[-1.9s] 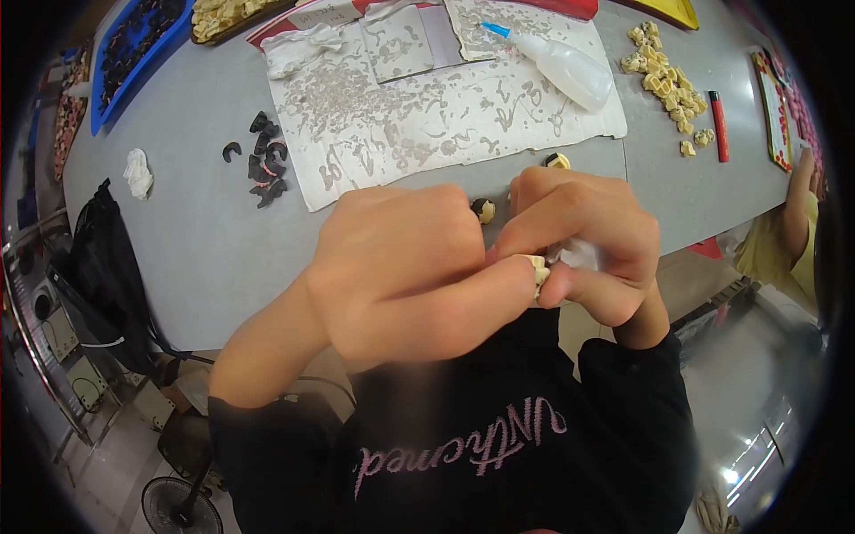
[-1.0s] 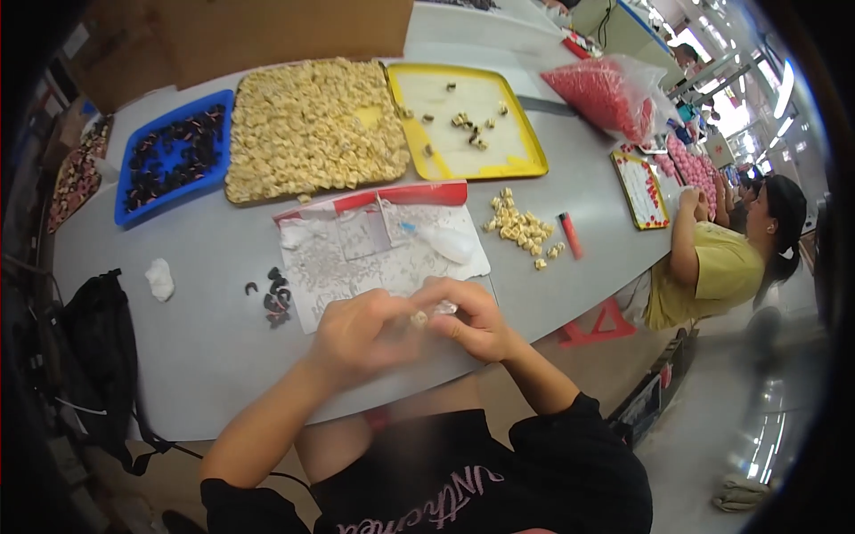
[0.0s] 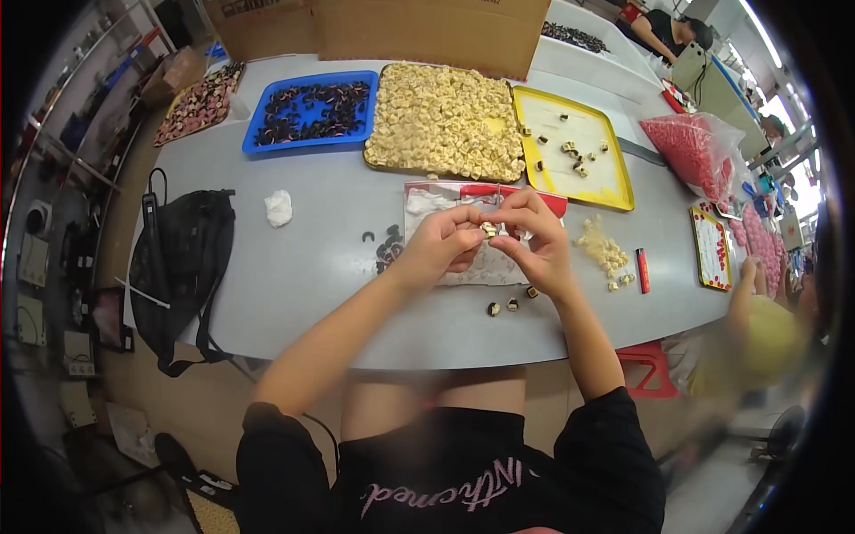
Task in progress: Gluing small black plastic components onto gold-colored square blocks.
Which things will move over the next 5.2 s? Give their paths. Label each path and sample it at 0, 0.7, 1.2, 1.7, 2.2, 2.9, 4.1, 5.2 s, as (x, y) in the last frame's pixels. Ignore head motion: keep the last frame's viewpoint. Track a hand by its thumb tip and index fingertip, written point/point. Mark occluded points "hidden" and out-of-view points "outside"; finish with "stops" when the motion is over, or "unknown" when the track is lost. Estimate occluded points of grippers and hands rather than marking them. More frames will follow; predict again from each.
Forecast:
gold block with black trim: (489, 230) (489, 232) (485, 226) (486, 232) (489, 228) hidden (506, 295) (506, 295)
crumpled white tissue: (524, 235) (523, 241) hidden hidden hidden hidden hidden (634, 229)
glue bottle with blue nozzle: (541, 244) (541, 244) (541, 244) (541, 244) (541, 244) (541, 244) (541, 244) (576, 214)
left hand: (483, 232)/(492, 229) (479, 233)/(496, 232) (477, 229)/(491, 231) (486, 239)/(503, 230) (484, 232)/(498, 225) (472, 239)/(471, 234) (359, 203)/(360, 182) (391, 239)/(392, 229)
right hand: (490, 245)/(488, 220) (488, 248)/(490, 227) (489, 243)/(486, 220) (491, 247)/(491, 226) (493, 237)/(487, 219) (492, 246)/(500, 209) (610, 215)/(620, 205) (578, 216)/(562, 206)

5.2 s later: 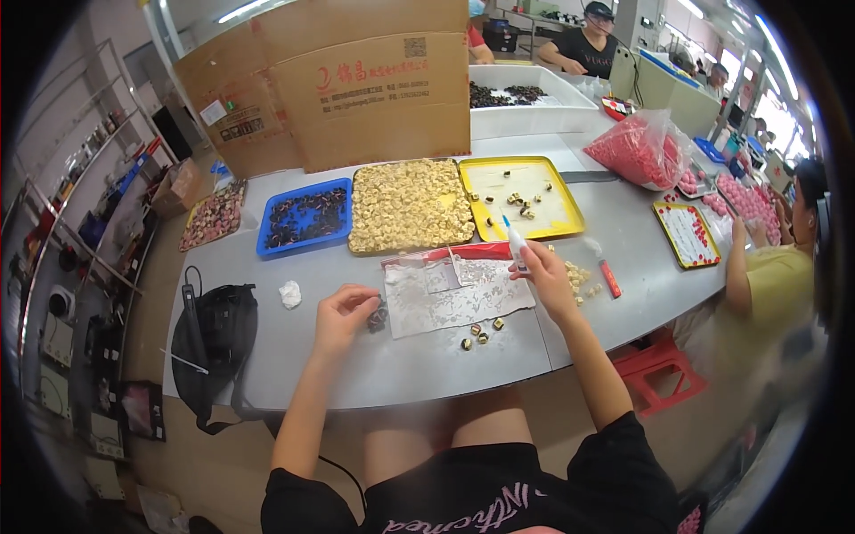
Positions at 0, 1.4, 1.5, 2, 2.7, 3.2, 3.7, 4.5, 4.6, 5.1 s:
glue bottle with blue nozzle: (518, 247) (488, 255) stops
left hand: (378, 302)/(378, 294) (459, 299)/(436, 278) stops
right hand: (524, 248)/(512, 245) (501, 228)/(484, 244) (499, 228)/(483, 244) (495, 230)/(482, 244) (494, 231)/(481, 247) (494, 232)/(478, 250) (494, 231)/(477, 249) (496, 231)/(479, 250) (497, 232)/(479, 250) (499, 225)/(485, 244)

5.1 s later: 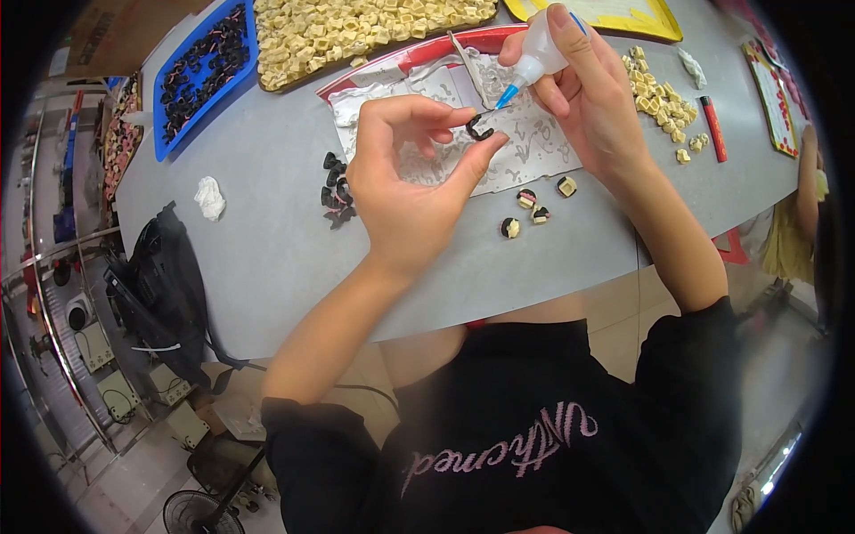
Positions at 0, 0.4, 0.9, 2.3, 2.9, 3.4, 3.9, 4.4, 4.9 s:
glue bottle with blue nozzle: (540, 51) (534, 51) (535, 52) (604, 60) (579, 109) (579, 109) (579, 109) hidden hidden
black C-shaped plastic piece: (478, 128) (481, 130) hidden (454, 108) (458, 126) (441, 110) (437, 111) (443, 115) (437, 112)
gold square block: hidden hidden hidden hidden hidden (637, 70) outside (506, 46) (499, 58)
right hand: outside/(533, 34) (563, 0)/(523, 34) outside/(528, 33) (592, 51)/(604, 45) (630, 111)/(638, 89) (641, 96)/(640, 79) (536, 14)/outside (510, 60)/(507, 37) (499, 72)/(499, 55)

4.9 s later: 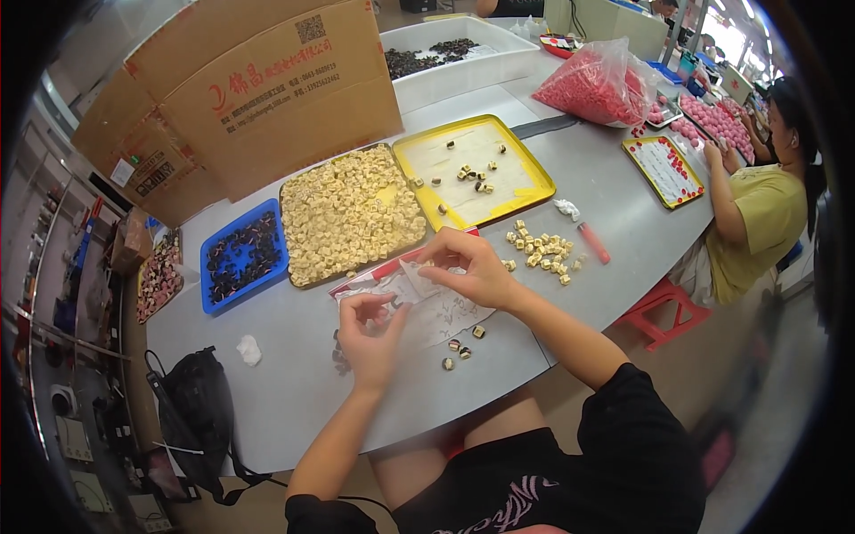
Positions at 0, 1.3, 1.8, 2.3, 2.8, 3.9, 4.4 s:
black C-shaped plastic piece: (397, 302) (398, 303) (398, 302) (398, 301) (399, 301) (416, 322) (430, 341)
gold square block: (425, 266) (423, 262) (421, 265) (419, 272) (416, 284) (421, 323) (435, 342)
left hand: (408, 309)/(380, 300) (408, 309)/(381, 301) (409, 309)/(381, 301) (409, 309)/(381, 300) (411, 308)/(385, 298) (422, 329)/(394, 326) (435, 344)/(414, 336)
right hand: (425, 274)/(425, 264) (427, 270)/(421, 258) (425, 273)/(425, 260) (427, 273)/(424, 264) (425, 287)/(420, 273) (425, 332)/(414, 327) (439, 350)/(428, 346)

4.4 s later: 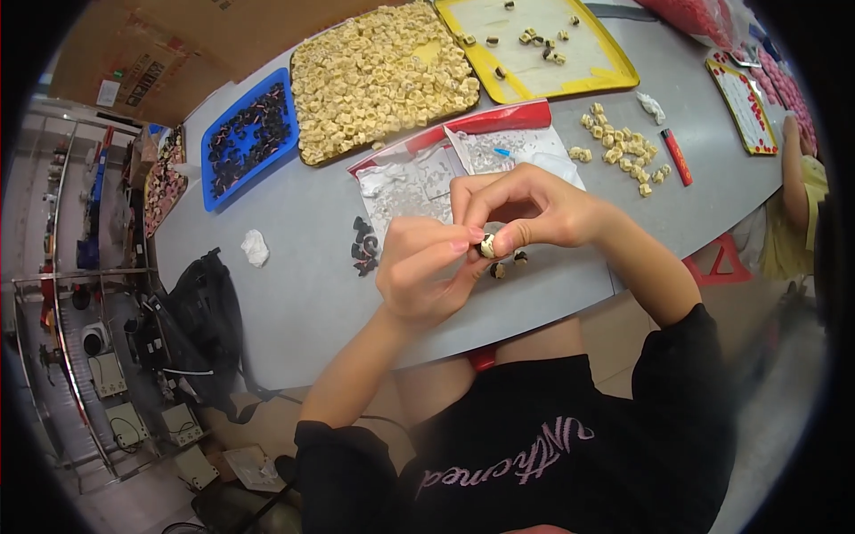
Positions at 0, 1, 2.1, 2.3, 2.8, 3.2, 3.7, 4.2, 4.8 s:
black C-shaped plastic piece: (482, 244) (486, 249) (455, 229) (461, 234) (469, 247) (505, 191) hidden hidden hidden
gold square block: (489, 246) (494, 249) (462, 224) (467, 228) (476, 244) (508, 186) hidden hidden hidden
left hand: (486, 246)/(462, 237) (494, 256)/(446, 222) (473, 240)/(417, 208) (473, 241)/(425, 211) (482, 254)/(438, 235) (487, 230)/(435, 187) (454, 209)/(441, 185) (458, 206)/(456, 202) (444, 195)/(441, 195)
right hand: (495, 259)/(478, 249) (500, 260)/(485, 263) (474, 215)/(449, 242) (477, 219)/(453, 245) (482, 251)/(468, 257) (519, 194)/(502, 196) (499, 250)/(542, 199) (495, 244)/(509, 239) (545, 143)/(548, 174)

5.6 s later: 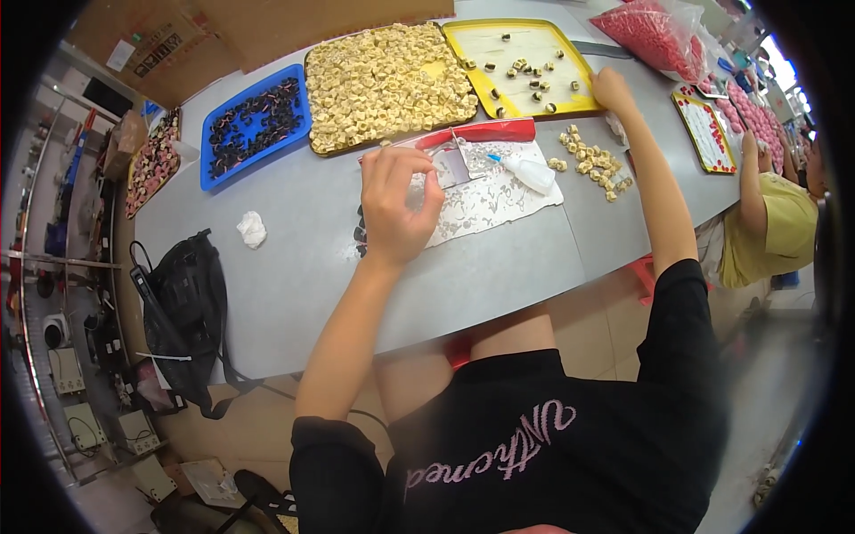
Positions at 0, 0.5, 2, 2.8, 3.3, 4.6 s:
yellow tray with white liner and finished blocks: (522, 68) (555, 58) (547, 224) (559, 184) (616, 47) outside
left hand: (428, 176)/(426, 172) (419, 169)/(418, 168) (458, 268)/(474, 252) (390, 72)/(380, 54) (348, 84)/(343, 72) unknown
right hand: (587, 73)/(599, 79) (615, 60)/(612, 75) (649, 171)/(631, 184) (652, 160)/(634, 171) (689, 74)/(677, 81) outside

